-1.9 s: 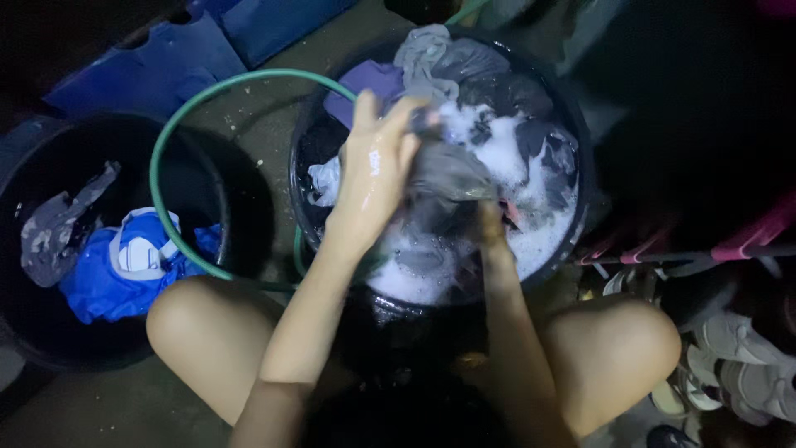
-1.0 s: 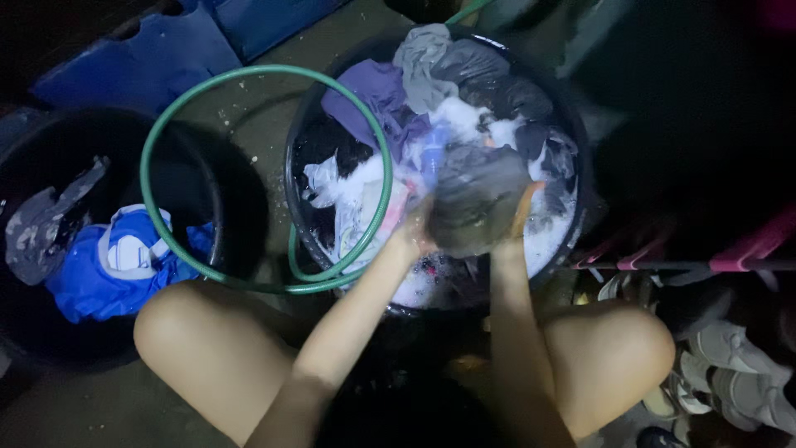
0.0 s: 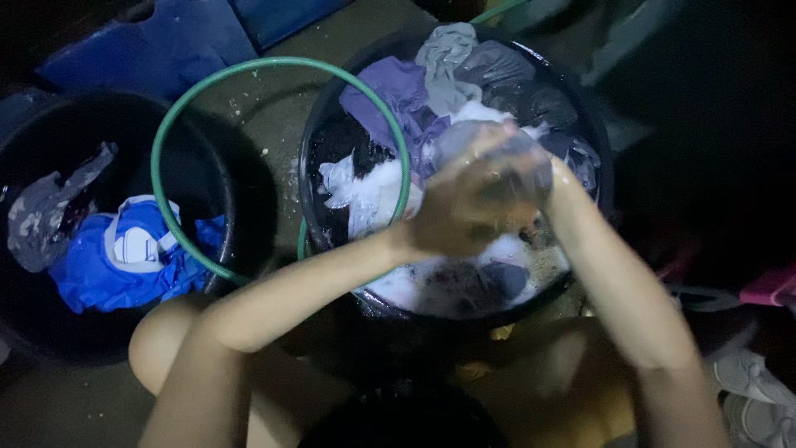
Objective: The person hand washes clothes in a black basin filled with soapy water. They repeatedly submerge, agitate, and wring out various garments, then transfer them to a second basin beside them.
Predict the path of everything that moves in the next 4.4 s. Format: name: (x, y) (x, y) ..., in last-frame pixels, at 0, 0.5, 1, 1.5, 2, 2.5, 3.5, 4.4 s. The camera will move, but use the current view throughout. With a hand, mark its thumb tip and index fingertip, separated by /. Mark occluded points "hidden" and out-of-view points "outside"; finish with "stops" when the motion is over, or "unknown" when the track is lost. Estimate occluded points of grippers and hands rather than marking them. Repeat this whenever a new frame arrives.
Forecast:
small gray garment: (498, 174) (438, 230) (253, 208) (163, 191) (155, 189) (202, 223) stops
red, black and pink garment: hidden hidden hidden (412, 187) (412, 187) (425, 179) (501, 205) (508, 203)
left hand: (520, 217)/(529, 209) (481, 275)/(477, 268) (358, 237)/(360, 226) (256, 170)/(250, 164) (228, 176)/(220, 155) (350, 170)/(346, 160) (462, 176)/(446, 171) (489, 159)/(485, 154)
right hand: (454, 152)/(448, 158) (413, 195)/(415, 200) (310, 156)/(301, 152) (312, 190)/(306, 184) (426, 194)/(420, 193) (427, 194)/(429, 182) (547, 200)/(545, 192) (562, 187)/(553, 187)

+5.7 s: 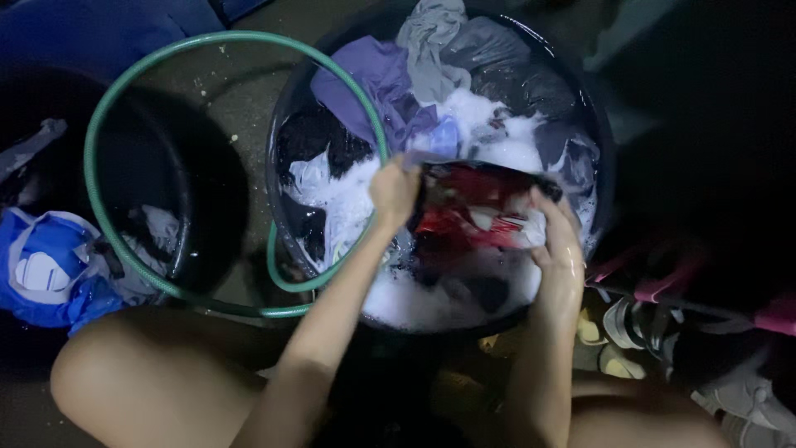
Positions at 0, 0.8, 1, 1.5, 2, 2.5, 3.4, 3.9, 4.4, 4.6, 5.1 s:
red, black and pink garment: (479, 214) (475, 219) (469, 241) (461, 223) (434, 176) (468, 202) (499, 185) (463, 171) (458, 213) (444, 213) (263, 142)
left hand: (426, 175)/(419, 163) (465, 198)/(470, 158) (462, 219)/(458, 197) (471, 186)/(478, 183) (382, 151)/(372, 118) (420, 194)/(452, 187) (400, 195)/(453, 207) (447, 192)/(438, 151) (486, 324)/(500, 316) (458, 289)/(457, 286) (310, 210)/(308, 210)
right hand: (535, 202)/(539, 178) (475, 193)/(483, 177) (472, 234)/(483, 201) (449, 265)/(458, 238) (496, 191)/(496, 173) (522, 235)/(516, 217) (560, 155)/(546, 140) (515, 164)/(474, 151) (401, 179)/(408, 192) (372, 183)/(394, 193) (168, 159)/(166, 152)

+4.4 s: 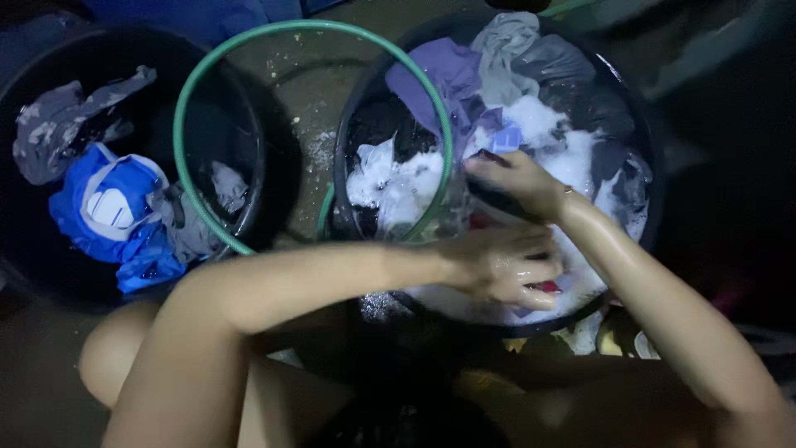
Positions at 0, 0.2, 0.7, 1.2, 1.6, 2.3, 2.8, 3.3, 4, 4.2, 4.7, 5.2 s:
red, black and pink garment: (501, 218) (484, 219) (329, 130) (140, 139) stops
royal blue and periwinkle garment: (501, 137) (501, 137) (501, 137) (501, 137) (501, 137) (480, 212) (480, 223) (528, 222) (577, 205) (525, 219) (499, 230) (494, 209)
left hand: (533, 298)/(549, 290) (503, 273)/(504, 269) (372, 189)/(370, 190) (303, 160)/(299, 149) (485, 202)/(493, 189) (490, 245)/(494, 230) (516, 249)/(513, 243) (483, 226)/(472, 226) (520, 174)/(514, 159) (474, 204)/(477, 190) (480, 240)/(486, 238) (458, 167)/(459, 153)
right hand: (469, 167)/(469, 182) (437, 170)/(452, 185) (290, 112)/(287, 108) (327, 156)/(316, 139) (487, 209)/(493, 191) (485, 238)/(497, 225) (493, 248)/(498, 239) (555, 215)/(562, 195) (636, 212)/(637, 211) (553, 229)/(580, 207) (516, 234)/(544, 222) (535, 252)/(523, 241)

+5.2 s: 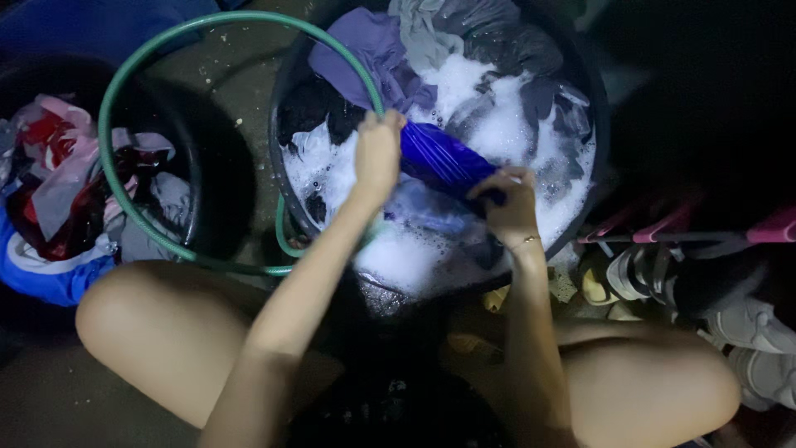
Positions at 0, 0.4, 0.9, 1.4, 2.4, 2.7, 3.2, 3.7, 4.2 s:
royal blue and periwinkle garment: (442, 172) (473, 197) (470, 209) (476, 165) (465, 171) (463, 186) (448, 208) (531, 130) (436, 179)
left hand: (398, 136)/(396, 122) (409, 179)/(414, 166) (434, 192)/(432, 186) (421, 158)/(427, 141) (432, 153)/(431, 145) (423, 169)/(422, 160) (428, 191)/(429, 187) (482, 159)/(495, 77) (451, 208)/(451, 202)
right hand: (493, 205)/(478, 198) (537, 207)/(536, 188) (515, 214)/(525, 212) (518, 175)/(539, 161) (479, 194)/(497, 170) (493, 184)/(520, 180) (488, 196)/(503, 176) (609, 148)/(647, 100) (451, 206)/(458, 195)

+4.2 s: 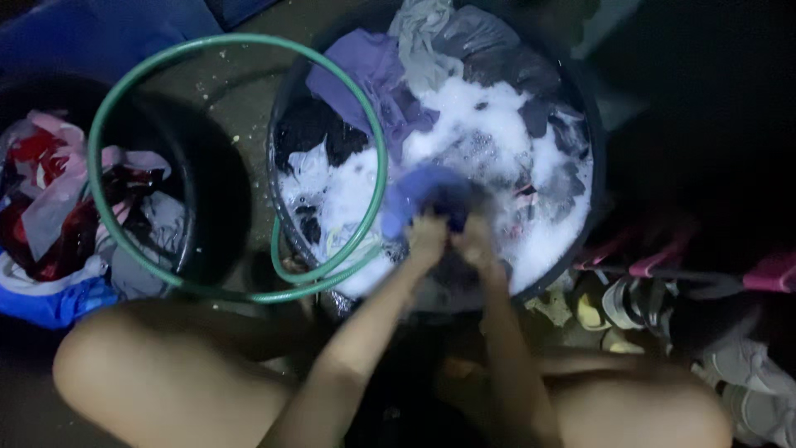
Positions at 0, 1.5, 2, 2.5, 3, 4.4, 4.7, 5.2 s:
royal blue and periwinkle garment: (433, 203) (464, 198) (459, 223) (435, 186) (438, 190) (66, 219) stops
left hand: (447, 233)/(447, 226) (439, 187)/(443, 166) (420, 176)/(449, 172) (401, 179)/(431, 175) (472, 231)/(471, 214) (336, 200)/(334, 194) (436, 214)/(432, 195) (517, 222)/(521, 202)
right hand: (447, 230)/(454, 219) (562, 200)/(523, 172) (531, 175)/(521, 153) (429, 204)/(445, 193) (449, 154)/(434, 165) (376, 179)/(373, 176) (458, 208)/(457, 206) (482, 238)/(493, 230)

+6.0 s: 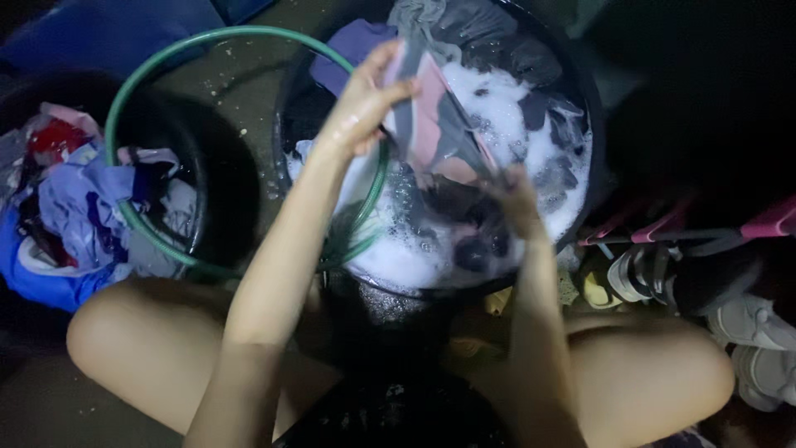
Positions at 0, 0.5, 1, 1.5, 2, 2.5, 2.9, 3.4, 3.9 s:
gray and pink striped garment: (442, 137) (447, 127) (487, 159) (481, 174) (463, 172) (463, 187) (441, 213) (462, 175) (452, 162)
left hand: (418, 86)/(413, 44) (349, 25)/(356, 4) (465, 170)/(463, 154) (456, 189)/(454, 184) (400, 142)/(408, 130) (452, 189)/(457, 154) (442, 184)/(434, 172) (435, 145)/(431, 127) (419, 174)/(420, 140)
right hand: (484, 188)/(498, 170) (548, 141)/(559, 120) (513, 148)/(520, 117) (505, 149)/(515, 128) (546, 184)/(542, 167) (480, 195)/(497, 167) (454, 198)/(460, 191) (481, 183)/(490, 169) (470, 174)/(481, 161)

